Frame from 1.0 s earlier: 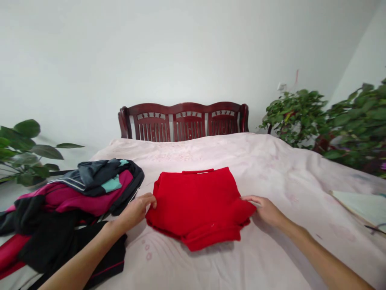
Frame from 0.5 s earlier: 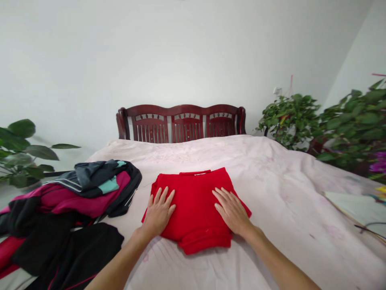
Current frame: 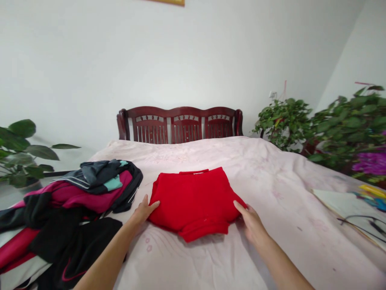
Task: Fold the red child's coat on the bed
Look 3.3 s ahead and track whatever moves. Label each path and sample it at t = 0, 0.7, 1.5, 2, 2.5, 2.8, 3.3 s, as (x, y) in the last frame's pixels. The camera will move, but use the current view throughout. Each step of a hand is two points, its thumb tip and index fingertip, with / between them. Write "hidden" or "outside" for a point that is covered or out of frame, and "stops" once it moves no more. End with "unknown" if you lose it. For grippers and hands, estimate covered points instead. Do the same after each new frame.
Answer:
left hand: (158, 201)/(148, 196) (160, 202)/(156, 201) (208, 227)/(209, 227) (207, 225)/(204, 234) unknown
right hand: (233, 200)/(235, 199) (212, 211)/(208, 206) (209, 214)/(210, 221) (211, 209)/(209, 214) (208, 217)/(208, 223) (222, 206)/(220, 211) (220, 241)/(212, 238)

